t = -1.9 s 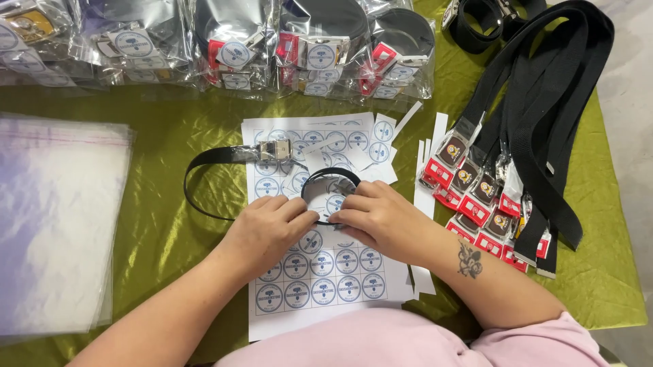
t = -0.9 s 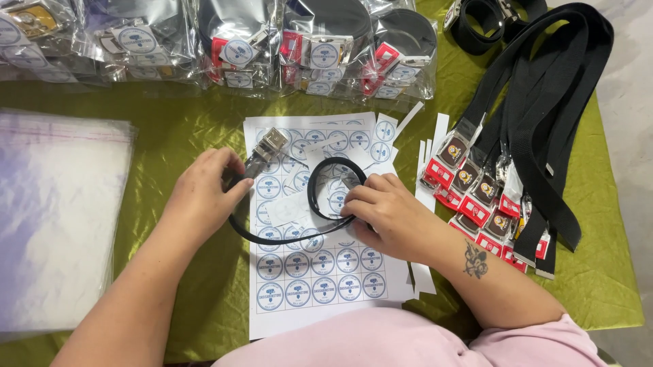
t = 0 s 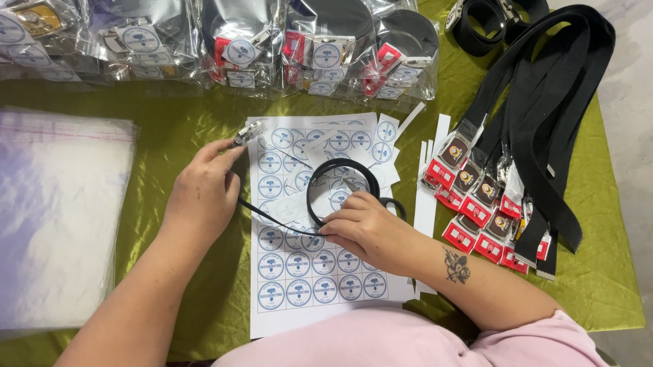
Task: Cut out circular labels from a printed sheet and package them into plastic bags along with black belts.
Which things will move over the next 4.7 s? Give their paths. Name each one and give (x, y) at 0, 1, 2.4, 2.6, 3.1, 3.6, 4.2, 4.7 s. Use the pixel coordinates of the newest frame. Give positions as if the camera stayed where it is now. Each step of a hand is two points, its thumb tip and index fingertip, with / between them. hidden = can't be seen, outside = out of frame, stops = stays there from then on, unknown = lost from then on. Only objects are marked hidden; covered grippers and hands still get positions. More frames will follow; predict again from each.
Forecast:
black belt with metal buckle: (324, 194) (318, 201) (316, 208) (319, 218) (337, 211) (347, 221) (328, 180) (332, 179)
left hand: (226, 176)/(239, 153) (214, 170)/(224, 142) (267, 188)/(285, 168) (289, 203)/(309, 183) (311, 223)/(299, 158) (325, 228)/(335, 207) (326, 224)/(327, 195) (280, 175)/(281, 136)
right hand: (325, 238)/(323, 235) (367, 213)/(360, 214) (356, 217)/(350, 220) (355, 222)/(347, 223) (362, 201)/(356, 198) (361, 196)/(349, 188) (340, 211)/(333, 200) (340, 208)/(335, 203)

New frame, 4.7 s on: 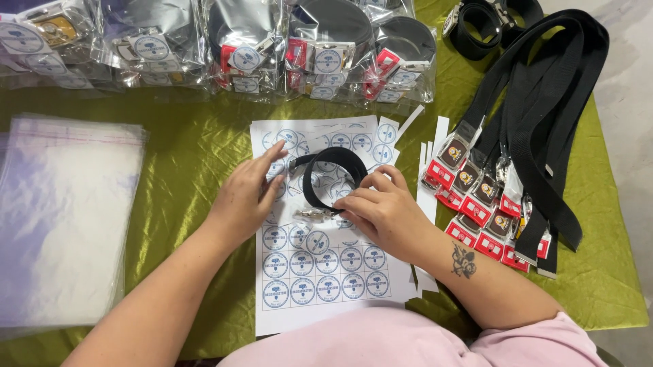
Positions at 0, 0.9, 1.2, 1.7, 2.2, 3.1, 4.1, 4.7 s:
black belt with metal buckle: (333, 182) (334, 183) (328, 193) stops
left hand: (281, 179)/(282, 141) (294, 184)/(299, 158) (302, 189)/(300, 167) (290, 189)/(299, 182) (290, 195)/(297, 187) (307, 217)/(311, 203) (305, 222)/(311, 197) (144, 172)/(128, 170)
right hand: (341, 211)/(336, 206) (336, 214)/(331, 211) (338, 221)/(335, 218) (338, 228)/(335, 217) (338, 219)/(338, 208) (332, 223)/(338, 210) (332, 222)/(314, 202) (333, 225)/(317, 205)

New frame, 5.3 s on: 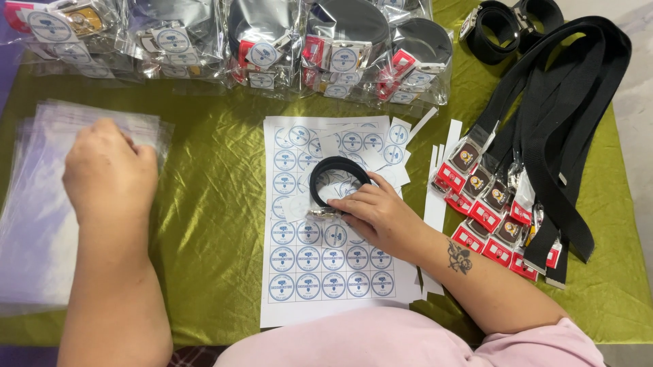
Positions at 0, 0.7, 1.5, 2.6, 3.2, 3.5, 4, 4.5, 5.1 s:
black belt with metal buckle: (340, 186) (341, 183) (371, 182) (396, 181) (379, 194) (376, 196) (371, 201) (353, 217) (348, 204)
clear plastic bag: (90, 199) (259, 154) (259, 171) (223, 146) (244, 148) (253, 140) (258, 133) (266, 142) (289, 149)
left hand: (133, 149)/(124, 148) (311, 203)/(331, 196) (302, 198)/(290, 202) (223, 194)/(231, 177) (310, 201)/(308, 211) (264, 200)/(288, 197) (266, 186)/(290, 175) (280, 202)/(315, 176) (303, 197)/(324, 170)
right hand: (345, 217)/(331, 203) (344, 212)/(341, 205) (376, 214)/(362, 203) (401, 220)/(386, 204) (386, 229)/(368, 216) (382, 231)/(367, 215) (377, 238)/(361, 220) (372, 255)/(345, 245) (357, 232)/(347, 229)

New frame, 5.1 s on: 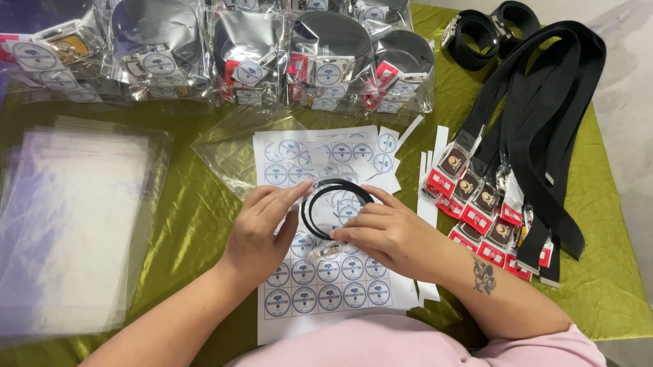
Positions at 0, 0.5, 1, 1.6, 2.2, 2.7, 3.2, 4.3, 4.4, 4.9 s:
black belt with metal buckle: (337, 213) (344, 194) (352, 183) (349, 190) (338, 196) (333, 197) (331, 193) (326, 195) (319, 189) (311, 187)
clear plastic bag: (270, 163) (270, 163) (269, 167) (256, 165) (275, 174) (286, 179) (285, 176) (331, 203) (325, 198) (331, 204)
left hand: (292, 208)/(310, 181) (299, 216)/(313, 177) (341, 280)/(343, 247) (286, 206)/(292, 171) (303, 221)/(313, 182) (333, 251)/(327, 210) (303, 228)/(299, 172) (310, 220)/(314, 185) (297, 215)/(300, 179) (318, 229)/(309, 174)
right hand: (347, 241)/(337, 238) (344, 222)/(334, 203) (346, 209)/(342, 190) (341, 227)/(349, 208) (343, 233)/(337, 218) (343, 248)/(331, 226) (335, 232)/(326, 218) (330, 242)/(320, 214) (332, 235)/(323, 212) (344, 225)/(327, 213)

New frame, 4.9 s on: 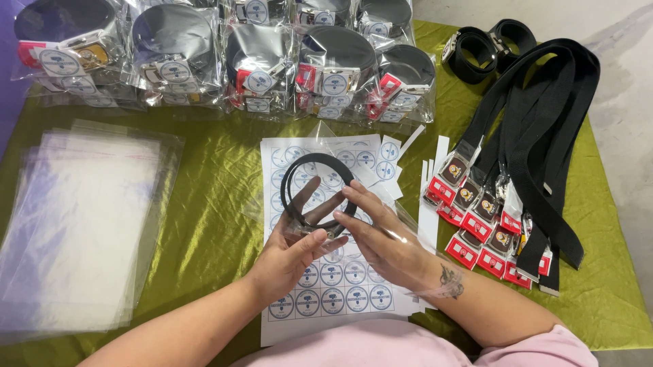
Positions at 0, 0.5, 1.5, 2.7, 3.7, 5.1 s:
black belt with metal buckle: (318, 192) (329, 199) (264, 139) (260, 145) (324, 205) (297, 165)
clear plastic bag: (337, 209) (353, 221) (327, 139) (318, 143) (365, 226) (359, 169)
round blue and white paper label: hidden hidden hidden (409, 161) (348, 231) (309, 204)
left hand: (324, 233)/(315, 180) (343, 249)/(348, 237) (240, 164)/(257, 148) (230, 162)/(248, 149) (296, 202)/(312, 208) (293, 205)/(290, 168)
right hand: (350, 229)/(334, 216) (340, 240)/(332, 222) (414, 164)/(406, 165) (412, 163)/(404, 155) (361, 227)/(350, 220) (459, 158)/(459, 143)

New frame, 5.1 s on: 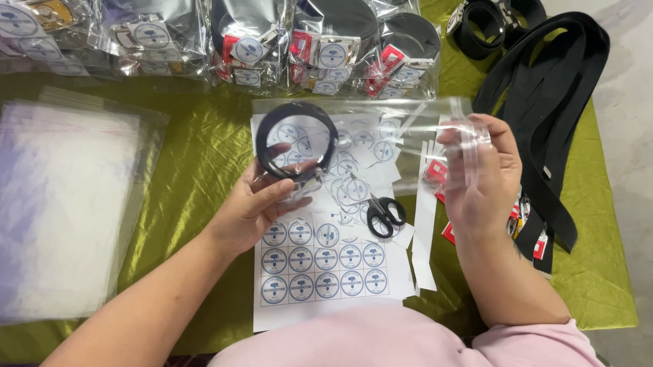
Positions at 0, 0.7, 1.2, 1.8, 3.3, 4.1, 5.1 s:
black belt with metal buckle: (296, 143) (334, 174) (331, 189) (321, 182) (319, 196) (327, 163) outside
clear plastic bag: (362, 148) (395, 128) (349, 156) (337, 158) (322, 185) (327, 160) outside
round blue and white paper label: (308, 185) hidden hidden hidden hidden (328, 204) (255, 30)
left hand: (291, 186)/(288, 147) (252, 175)/(285, 151) (285, 170)/(286, 165) (273, 165)/(272, 163) (276, 183)/(267, 198) (296, 173)/(295, 157) outside
right hand: (468, 138)/(469, 122) (410, 162)/(410, 172) (395, 172)/(397, 174) (380, 172)/(386, 162) (365, 199)/(353, 159) (356, 175)/(347, 162) (348, 178)/(339, 152)

